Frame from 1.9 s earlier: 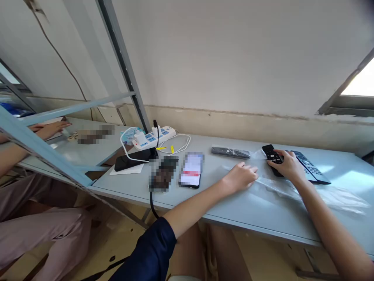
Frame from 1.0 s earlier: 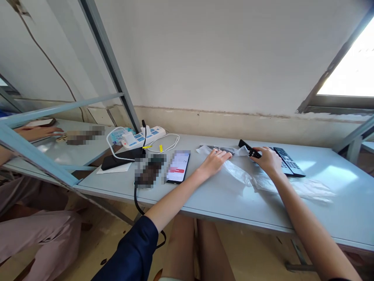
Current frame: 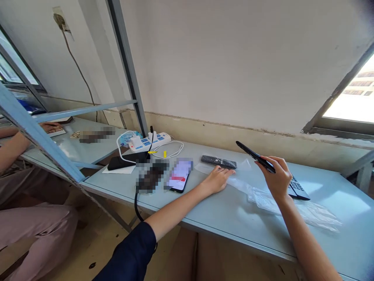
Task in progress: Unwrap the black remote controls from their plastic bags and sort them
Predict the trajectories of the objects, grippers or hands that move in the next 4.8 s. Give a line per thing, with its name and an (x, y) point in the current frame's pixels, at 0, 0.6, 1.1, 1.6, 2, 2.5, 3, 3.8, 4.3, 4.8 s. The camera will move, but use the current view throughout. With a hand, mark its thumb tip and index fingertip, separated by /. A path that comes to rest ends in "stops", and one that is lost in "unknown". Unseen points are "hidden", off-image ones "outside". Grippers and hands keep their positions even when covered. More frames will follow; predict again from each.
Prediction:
black remote control: (256, 157) (251, 162) (257, 160) (235, 151) (242, 149) (243, 150) (249, 149) (254, 149) (266, 154) (267, 161)
clear plastic bag: (225, 175) (228, 176) (226, 164) (222, 176) (222, 178) (223, 166) (237, 170) (226, 154) (228, 153) (231, 155)
left hand: (224, 180)/(233, 175) (235, 182)/(235, 179) (230, 172)/(233, 172) (236, 192)/(237, 182) (237, 195)/(233, 184) (229, 173)/(231, 173) (226, 167)/(235, 166) (219, 154)/(225, 153) (224, 156)/(226, 146) (220, 156)/(228, 147)
right hand: (258, 159)/(257, 158) (252, 162)/(252, 161) (262, 159)/(259, 159) (244, 155)/(237, 150) (249, 154)/(246, 152) (251, 157)/(240, 162) (256, 156)/(245, 160) (258, 154)/(267, 153) (285, 154)/(285, 160) (292, 158)/(282, 159)

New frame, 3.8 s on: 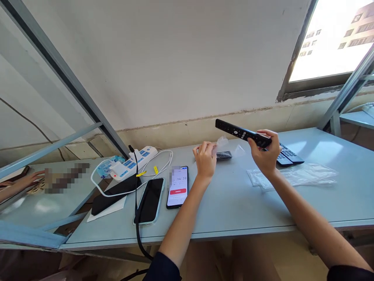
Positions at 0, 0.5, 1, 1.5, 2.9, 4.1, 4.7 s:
black remote control: (243, 133) (254, 135) (258, 140) (255, 144) (223, 158) (224, 150) (210, 161)
clear plastic bag: (217, 148) (219, 146) (223, 147) (222, 153) (203, 156) (224, 150) (217, 160)
left hand: (211, 149)/(216, 146) (216, 150)/(215, 139) (213, 151)/(217, 140) (220, 154)/(225, 144) (223, 156)/(226, 153) (226, 155)/(220, 146) (233, 163)/(227, 153)
right hand: (248, 138)/(256, 133) (272, 129)/(273, 134) (280, 131)/(271, 134) (275, 130)/(270, 133) (238, 158)/(234, 152) (238, 137)/(231, 141) (235, 163)/(226, 153)

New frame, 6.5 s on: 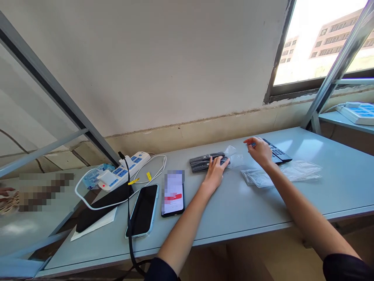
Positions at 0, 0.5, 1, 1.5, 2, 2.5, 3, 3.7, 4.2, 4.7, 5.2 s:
black remote control: (272, 155) (272, 155) (272, 155) (272, 155) (272, 155) (272, 155) (272, 155) (272, 155) (266, 152) (255, 152) (251, 152)
clear plastic bag: hidden hidden (275, 173) (275, 173) (237, 161) (227, 169) (218, 165) (221, 184) (218, 176) (213, 158) (208, 160)
left hand: (216, 170)/(230, 160) (218, 163)/(214, 155) (224, 167)/(225, 156) (251, 187)/(258, 185) (221, 159)/(227, 159) (205, 157)/(215, 149) (235, 176)/(235, 177) (245, 186)/(246, 185) (242, 178)/(239, 171) (221, 161)/(228, 162) (219, 161)/(220, 163)
right hand: (248, 146)/(243, 144) (246, 149)/(240, 147) (248, 149)/(243, 146) (246, 148)/(241, 146) (248, 147)/(243, 145) (246, 150)/(241, 147) (242, 150)/(239, 149) (252, 149)/(248, 147) (254, 153)/(252, 148) (257, 155)/(246, 149) (241, 151)/(249, 147)

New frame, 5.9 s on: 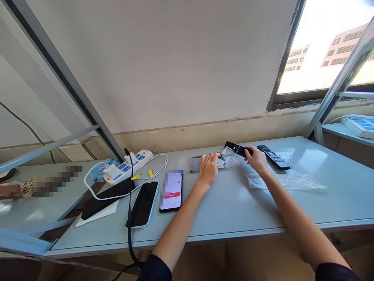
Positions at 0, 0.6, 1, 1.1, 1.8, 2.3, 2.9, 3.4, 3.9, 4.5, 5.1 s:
black remote control: (240, 151) (238, 144) (222, 142) (222, 142) (244, 143) (243, 152) (230, 158) (214, 164) (211, 161) (224, 154) (218, 156)
clear plastic bag: (207, 163) (204, 163) (205, 161) (205, 161) (206, 159) (202, 164) (201, 165) (200, 165) (203, 163) (219, 156) (217, 156)
left hand: (213, 162)/(220, 158) (215, 160)/(219, 162) (214, 155)/(213, 159) (213, 154)/(213, 158) (212, 155)/(212, 154) (220, 165)/(219, 158) (221, 166)/(218, 162) (218, 163)/(217, 159) (216, 164)/(216, 154) (222, 163)/(214, 155) (220, 161)/(215, 153)
right hand: (245, 151)/(242, 149) (244, 149)/(237, 142) (237, 148)/(224, 152) (236, 149)/(223, 153) (263, 140)/(262, 141) (256, 142)/(254, 142) (251, 144)/(236, 153) (222, 165)/(217, 159) (220, 158)/(215, 153) (243, 138)/(232, 142) (232, 147)/(233, 150)

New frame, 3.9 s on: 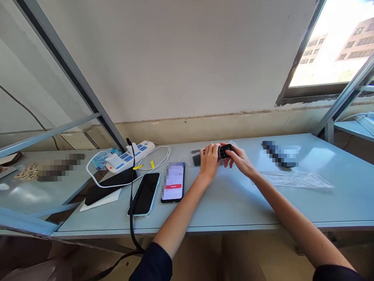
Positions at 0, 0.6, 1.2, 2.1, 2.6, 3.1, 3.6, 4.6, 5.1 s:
black remote control: (215, 155) (228, 148) (221, 150) (211, 159) (212, 168) (212, 168) (213, 167) (215, 164) (215, 162)
clear plastic bag: (206, 157) (222, 150) (221, 150) (219, 159) (218, 166) (218, 166) (219, 165) (221, 162) (221, 162)
left hand: (219, 158)/(220, 148) (225, 158)/(218, 149) (224, 156)/(219, 147) (226, 163)/(227, 150) (229, 172)/(227, 162) (228, 170)/(227, 163) (224, 168)/(209, 153) (226, 165)/(211, 153) (226, 165)/(212, 153)
right hand: (225, 151)/(219, 147) (250, 132)/(238, 136) (237, 141)/(239, 145) (231, 160)/(228, 156) (229, 163)/(226, 156) (237, 158)/(236, 154) (250, 155)/(245, 152) (242, 143)/(237, 146) (228, 153)/(225, 156)

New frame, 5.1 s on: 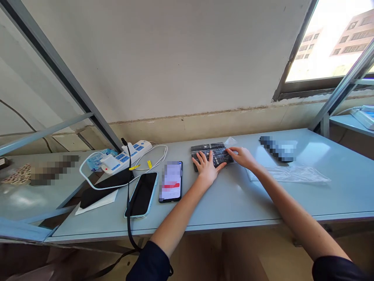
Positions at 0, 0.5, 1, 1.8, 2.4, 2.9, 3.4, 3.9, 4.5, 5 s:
right hand: (226, 150)/(223, 153) (228, 154)/(221, 153) (230, 153)/(226, 151) (233, 152)/(229, 152) (241, 148)/(243, 144) (258, 150)/(265, 146) unknown

